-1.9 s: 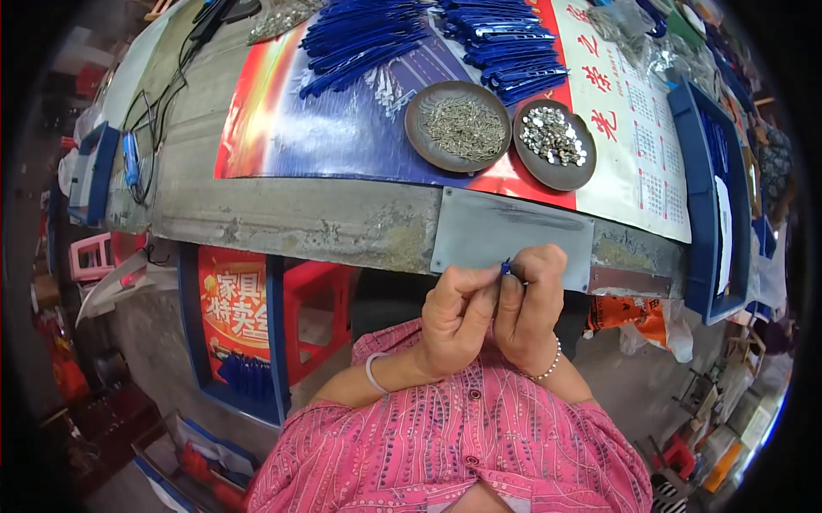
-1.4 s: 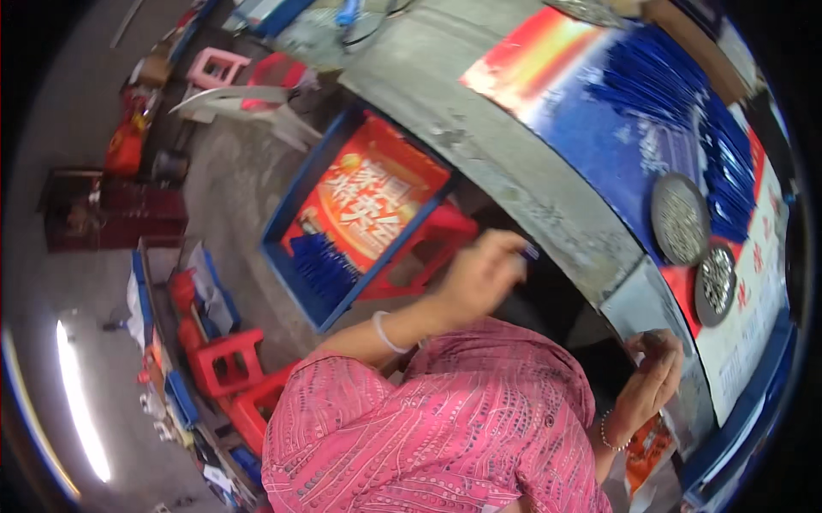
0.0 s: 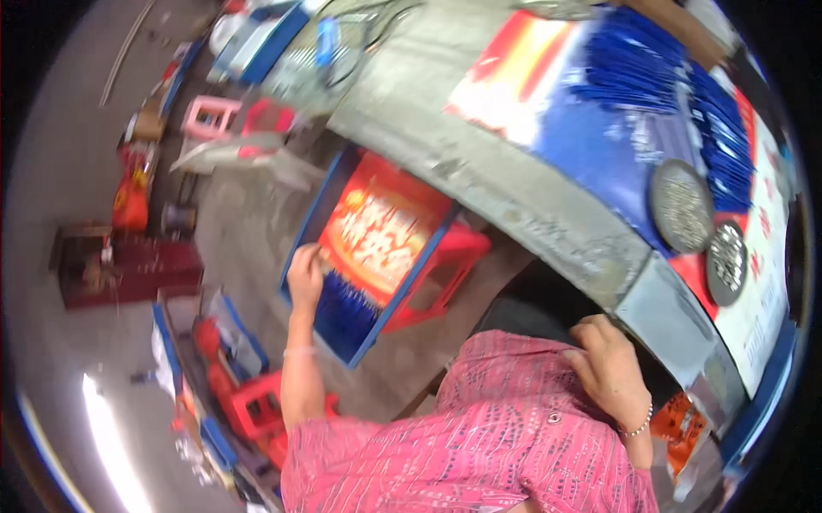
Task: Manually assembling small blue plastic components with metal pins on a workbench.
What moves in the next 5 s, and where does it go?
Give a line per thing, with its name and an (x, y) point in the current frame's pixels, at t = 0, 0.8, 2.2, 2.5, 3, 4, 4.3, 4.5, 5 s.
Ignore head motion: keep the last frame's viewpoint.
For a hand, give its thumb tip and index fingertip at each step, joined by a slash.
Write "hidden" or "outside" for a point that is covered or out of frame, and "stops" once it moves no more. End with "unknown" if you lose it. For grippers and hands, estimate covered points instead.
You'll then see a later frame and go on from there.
blue plastic strip: hidden hidden (638, 300) (634, 299) (620, 290) (648, 353) (626, 328) (628, 325) (621, 325)
left hand: (316, 256)/(319, 247) (621, 107)/(619, 100) (631, 312)/(639, 296) (629, 310)/(634, 290) (616, 302)/(621, 285) (635, 351)/(649, 343) (631, 352)/(648, 349) (632, 352)/(649, 348) (631, 358)/(641, 349)
right hand: (570, 355)/(578, 335) (588, 380)/(599, 364) (677, 300)/(682, 291) (691, 236)/(699, 220) (678, 206)/(684, 203) (669, 346)/(667, 349) (665, 353)/(665, 355) (663, 353)/(665, 354) (656, 369)/(662, 361)

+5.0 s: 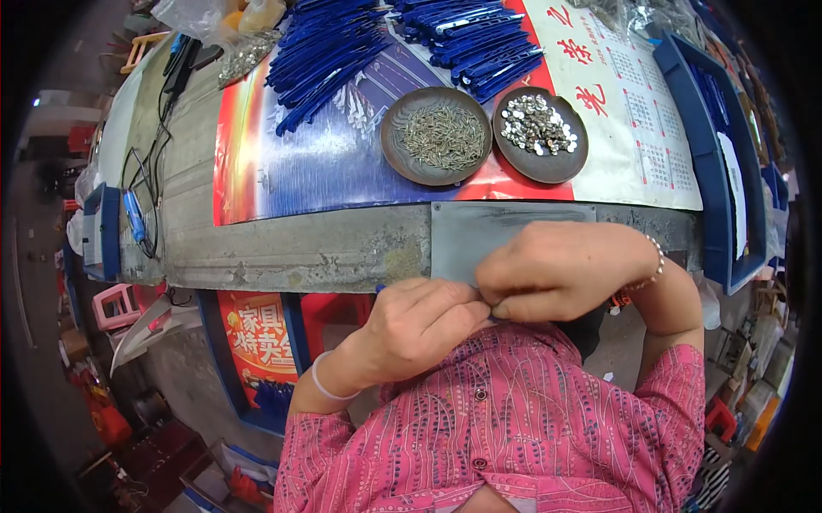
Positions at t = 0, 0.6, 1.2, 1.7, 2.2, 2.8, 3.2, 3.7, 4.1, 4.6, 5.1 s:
blue plastic strip: (437, 301) (470, 281) (460, 275) (467, 281) (487, 288) (491, 291) (496, 292) (466, 268) (470, 257) (480, 249) (489, 258)
left hand: (479, 319)/(475, 308) (468, 290)/(472, 271) (455, 283)/(457, 267) (465, 291)/(465, 276) (481, 298)/(484, 282) (484, 299)/(486, 283) (495, 300)/(493, 282) (465, 284)/(464, 265) (468, 274)/(467, 256) (474, 267)/(479, 239) (480, 282)/(485, 247)
right hand: (506, 318)/(513, 301) (557, 191)/(558, 164) (558, 267)/(561, 248) (562, 253)/(561, 245) (524, 288)/(523, 267) (509, 284)/(519, 275) (517, 279)/(527, 274) (547, 182)/(550, 157) (546, 187)/(555, 175) (517, 276)/(521, 258) (494, 285)/(506, 274)

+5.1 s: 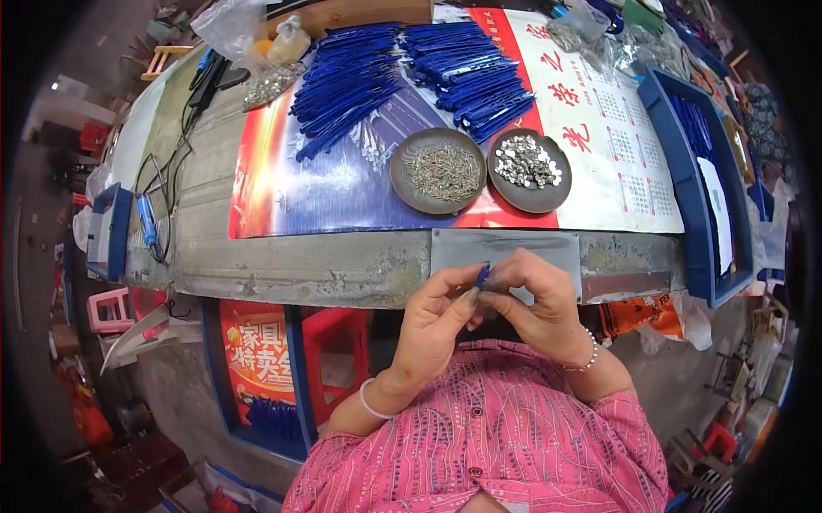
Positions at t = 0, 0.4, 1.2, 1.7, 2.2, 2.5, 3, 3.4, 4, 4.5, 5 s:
blue plastic strip: (482, 277) (488, 283) (493, 284) (495, 280) (486, 288) (485, 290) (488, 298) (498, 299) (510, 248) (474, 238) (509, 238)
left hand: (473, 297)/(478, 268) (479, 305)/(485, 279) (483, 309)/(486, 283) (485, 306)/(488, 278) (483, 307)/(479, 288) (479, 308)/(470, 291) (481, 321)/(475, 303) (493, 316)/(487, 298) (533, 254)/(545, 243) (492, 257)/(515, 246) (530, 258)/(548, 250)
right hand: (486, 299)/(496, 288) (488, 298)/(509, 289) (481, 290)/(496, 289) (469, 297)/(491, 295) (494, 270)/(544, 214) (499, 271)/(542, 215) (477, 300)/(497, 307) (507, 299)/(525, 304) (612, 267)/(605, 274) (595, 273)/(596, 274) (588, 273)/(594, 275)

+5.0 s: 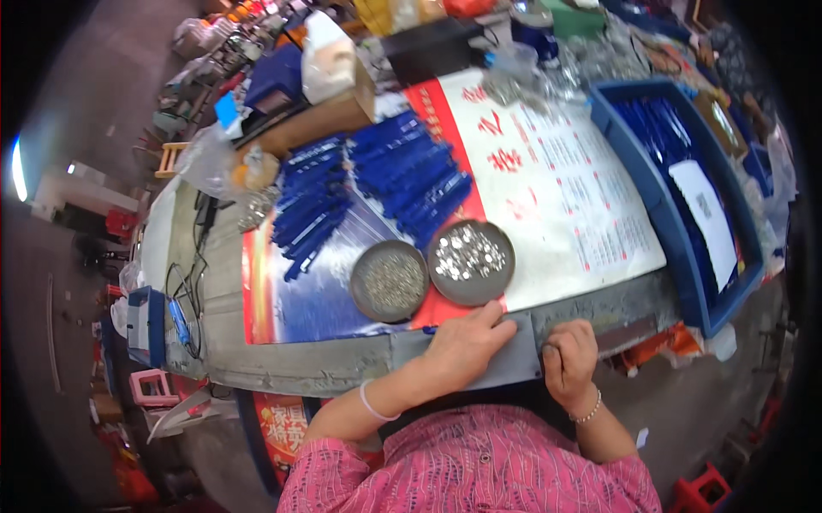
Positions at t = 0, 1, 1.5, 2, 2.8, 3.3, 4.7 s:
blue plastic strip: (465, 326) (459, 388) (451, 376) (442, 372) (441, 381) (444, 381) (416, 388)
left hand: (488, 340)/(505, 329) (449, 405)/(450, 381) (446, 395)/(439, 372) (439, 390)/(433, 372) (437, 398)/(429, 384) (438, 398)/(434, 375) (416, 406)/(410, 393)
right hand: (544, 346)/(553, 345) (446, 392)/(460, 390) (440, 377)/(455, 375) (434, 377)/(445, 372) (439, 384)/(447, 380) (429, 383)/(446, 378) (434, 376)/(434, 377)

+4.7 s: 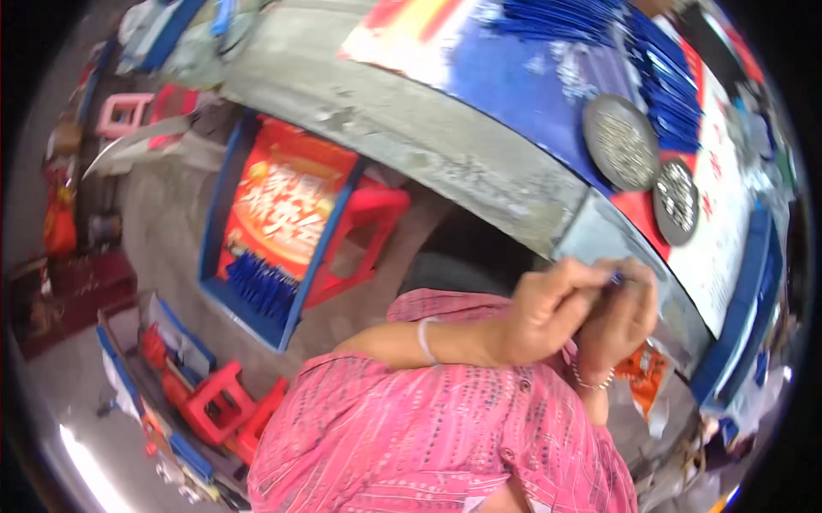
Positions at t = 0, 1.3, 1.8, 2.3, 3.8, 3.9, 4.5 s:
blue plastic strip: (615, 277) (267, 285) hidden hidden hidden hidden hidden
left hand: (588, 294)/(603, 277) (283, 293)/(281, 288) (336, 181)/(341, 166) (554, 37)/(559, 20) (539, 39)/(552, 31) (539, 38)/(552, 30) (525, 76)/(532, 69)
right hand: (623, 275)/(612, 273) (543, 283)/(546, 280) (609, 278)/(612, 273) (646, 299)/(646, 294) (638, 285)/(643, 284) (641, 284)/(647, 283) (623, 151)/(630, 137)

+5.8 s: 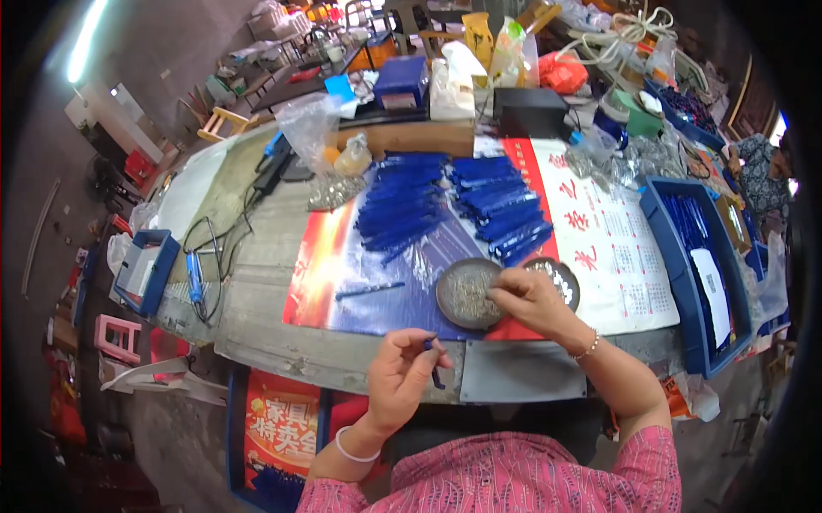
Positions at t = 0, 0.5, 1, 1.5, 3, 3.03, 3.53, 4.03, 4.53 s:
blue plastic strip: (434, 363) (486, 384) (452, 383) (453, 388) (475, 382) (474, 381) (489, 374) (516, 376) (523, 387)
left hand: (430, 348)/(428, 332) (480, 385)/(475, 375) (483, 402)/(479, 388) (487, 413)/(480, 399) (473, 390)/(478, 380) (473, 390)/(477, 379) (485, 386)/(492, 368) (509, 391)/(516, 370) (515, 402)/(522, 382)
right hand: (494, 291)/(500, 293) (495, 370)/(508, 381) (499, 385)/(509, 387) (500, 404)/(511, 393) (551, 321)/(551, 300) (551, 321)/(550, 300) (552, 327)/(555, 319) (526, 391)/(530, 382) (523, 392)/(534, 380)

